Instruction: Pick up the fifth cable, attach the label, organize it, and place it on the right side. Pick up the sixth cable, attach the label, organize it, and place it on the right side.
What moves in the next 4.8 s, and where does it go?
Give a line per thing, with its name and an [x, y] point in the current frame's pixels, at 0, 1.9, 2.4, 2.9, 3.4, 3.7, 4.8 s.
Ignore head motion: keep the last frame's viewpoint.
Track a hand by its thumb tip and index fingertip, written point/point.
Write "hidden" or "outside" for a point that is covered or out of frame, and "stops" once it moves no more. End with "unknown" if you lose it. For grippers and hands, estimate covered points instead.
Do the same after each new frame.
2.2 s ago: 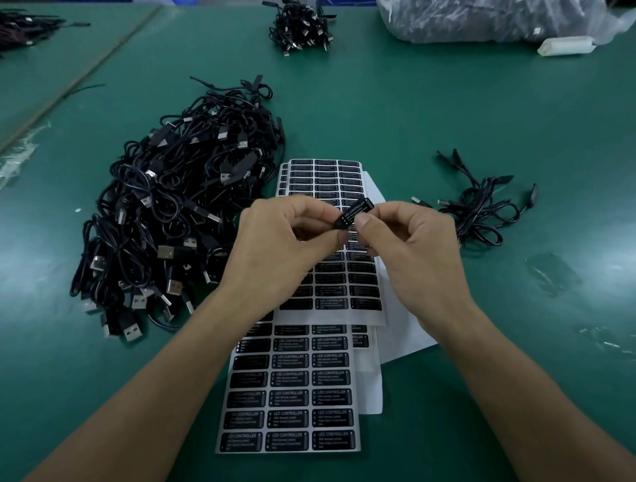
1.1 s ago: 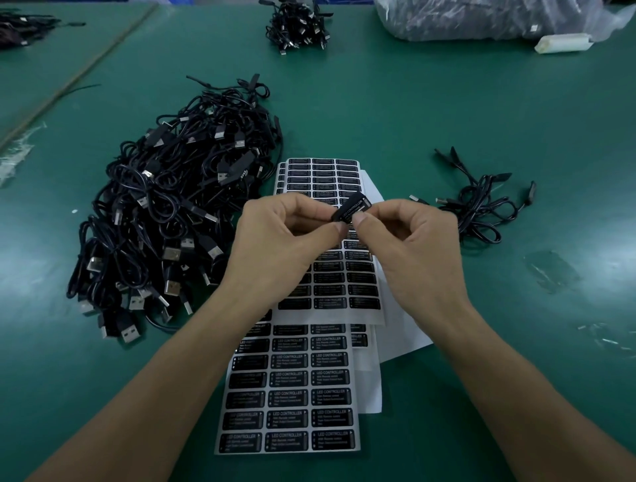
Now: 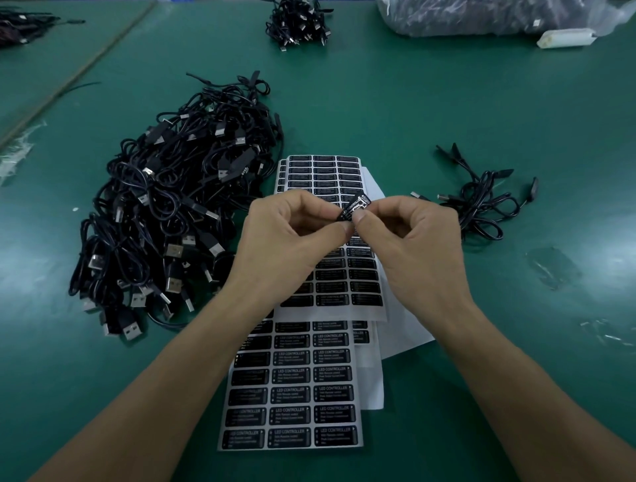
black bundled USB cable: [347, 211] [376, 220] [343, 214] [490, 199] [483, 197] [478, 196] [478, 196]
black bundled USB cable: hidden hidden [282, 290] [432, 277] [432, 277] [435, 286] [282, 173]
small black label sticker: [355, 207] [382, 219] hidden hidden hidden hidden hidden
left hand: [352, 227]/[341, 219] [366, 207]/[371, 196] unknown
right hand: [353, 211]/[352, 221] [311, 263]/[311, 246] [330, 218]/[328, 203] [509, 162]/[498, 171] [419, 196]/[431, 216] [403, 249]/[423, 263] [377, 178]/[375, 157]

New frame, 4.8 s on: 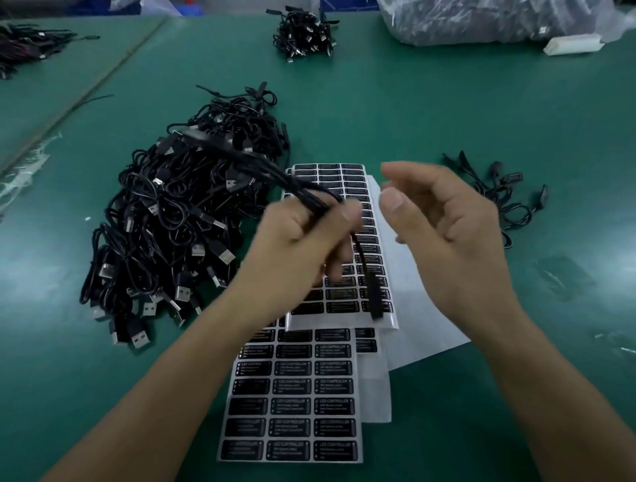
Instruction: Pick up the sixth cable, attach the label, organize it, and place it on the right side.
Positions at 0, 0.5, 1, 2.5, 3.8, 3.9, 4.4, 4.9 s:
black bundled USB cable: [288, 184] [220, 171] [231, 185] [244, 261] [337, 254] [337, 255] [343, 267] [341, 266]
sheet of black labels: [338, 246] [338, 246] [338, 246] [338, 246] [330, 215] [330, 214] [323, 212] [322, 217]
left hand: [356, 203]/[349, 242] [256, 141]/[279, 186] [281, 174]/[278, 203] [354, 234]/[340, 250] [357, 278]/[346, 281] [367, 281]/[351, 283] [386, 283]/[363, 290] [368, 283]/[357, 293]
right hand: [383, 189]/[381, 167] [341, 235]/[318, 223] [369, 219]/[357, 226] [407, 208]/[410, 201] [365, 265]/[369, 280] [364, 268]/[368, 285] [364, 265]/[366, 283] [361, 266]/[362, 281]

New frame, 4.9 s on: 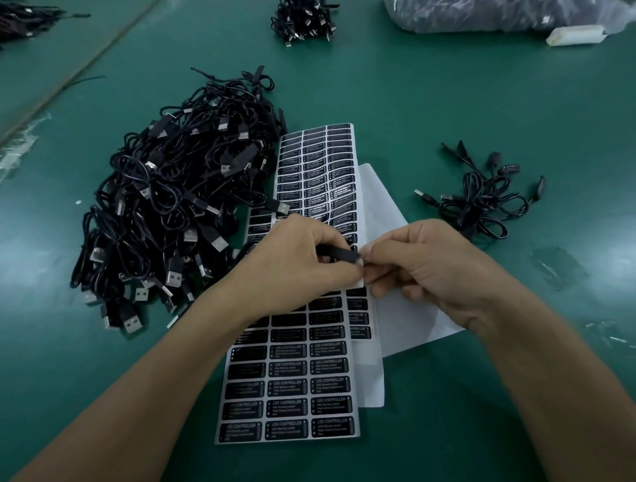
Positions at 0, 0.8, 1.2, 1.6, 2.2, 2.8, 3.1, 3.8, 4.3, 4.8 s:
black bundled USB cable: [336, 252] [291, 202] [306, 217] [307, 213] [312, 218] [315, 222] [315, 225] [327, 180] [339, 190] [341, 208]
sheet of black labels: [318, 201] [317, 228] [315, 230] [315, 229] [314, 227] [314, 227] [314, 228] [319, 225] stops
small black label sticker: hidden hidden [348, 240] [350, 219] [351, 212] [352, 218] [356, 215] [371, 190] [373, 191] [359, 197]
left hand: [363, 270]/[352, 280] [333, 222]/[325, 239] [335, 230]/[325, 247] [340, 228]/[342, 236] [352, 228]/[340, 244] [350, 238]/[343, 250] [353, 239]/[346, 246] [312, 183]/[327, 198] [324, 192]/[345, 201] [342, 219]/[344, 202]
right hand: [357, 253]/[358, 268] [358, 275]/[377, 291] [338, 245]/[351, 234] [356, 218]/[343, 228] [356, 213]/[344, 212] [357, 222]/[357, 232] [358, 218]/[360, 228] [373, 197]/[394, 217] [372, 198]/[385, 207] [357, 209]/[362, 210]

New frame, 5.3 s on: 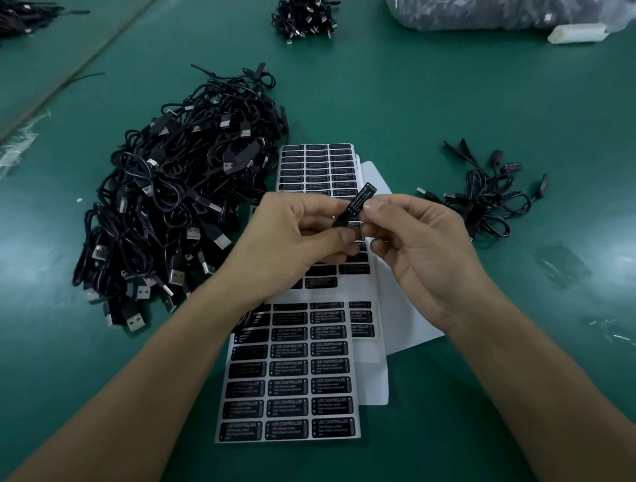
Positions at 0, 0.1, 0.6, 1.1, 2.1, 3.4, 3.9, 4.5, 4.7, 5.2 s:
black bundled USB cable: [342, 218] [346, 213] [348, 213] [350, 212] [354, 215] [329, 254] stops
left hand: [353, 234]/[368, 214] [352, 230]/[363, 209] [349, 227]/[358, 197] [352, 224]/[363, 200] [355, 228]/[361, 208] [364, 221]/[369, 214] [358, 221]/[370, 213] [357, 221]/[364, 215] stops
right hand: [360, 208]/[361, 210] [363, 206]/[363, 210] [362, 206]/[359, 212] [366, 208]/[363, 211] [366, 206]/[364, 215] [364, 208]/[360, 213] [365, 206]/[362, 214] [365, 203]/[361, 211] [365, 207]/[362, 213] [360, 204]/[375, 202]

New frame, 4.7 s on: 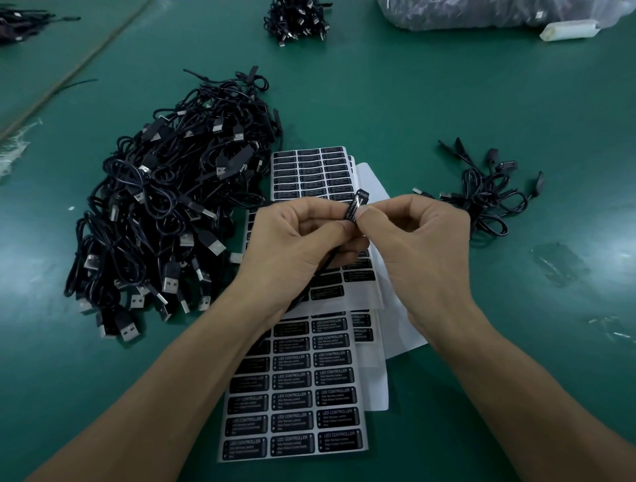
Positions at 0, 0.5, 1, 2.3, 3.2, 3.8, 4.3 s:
black bundled USB cable: [325, 261] [326, 263] [327, 262] [326, 260] [349, 218] [348, 219] [324, 265]
right hand: [360, 210]/[357, 216] [355, 207]/[370, 206] [358, 211]/[355, 180] [358, 213]/[379, 181] [363, 210]/[397, 187] [363, 210]/[397, 194] [363, 210]/[398, 194]

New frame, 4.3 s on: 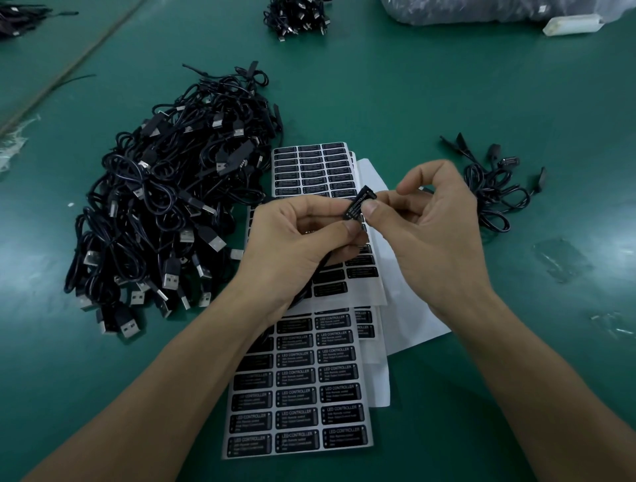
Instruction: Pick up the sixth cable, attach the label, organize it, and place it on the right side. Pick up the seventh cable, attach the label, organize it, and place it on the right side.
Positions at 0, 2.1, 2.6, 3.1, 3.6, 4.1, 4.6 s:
black bundled USB cable: [324, 260] [355, 200] [308, 260] [458, 198] [463, 193] [468, 188] [468, 188]
small black label sticker: [361, 202] [363, 197] [292, 122] [415, 105] hidden hidden hidden
left hand: [355, 227]/[357, 213] [363, 206]/[376, 175] [297, 137]/[307, 156] [154, 131]/[181, 137] [158, 118]/[182, 124] [222, 182]/[217, 170] [230, 118]/[234, 172]
right hand: [364, 205]/[398, 189] [377, 179]/[361, 181] [286, 263]/[281, 261] [453, 159]/[449, 165] [426, 155]/[413, 157] [352, 234]/[343, 233] [352, 235]/[343, 238]

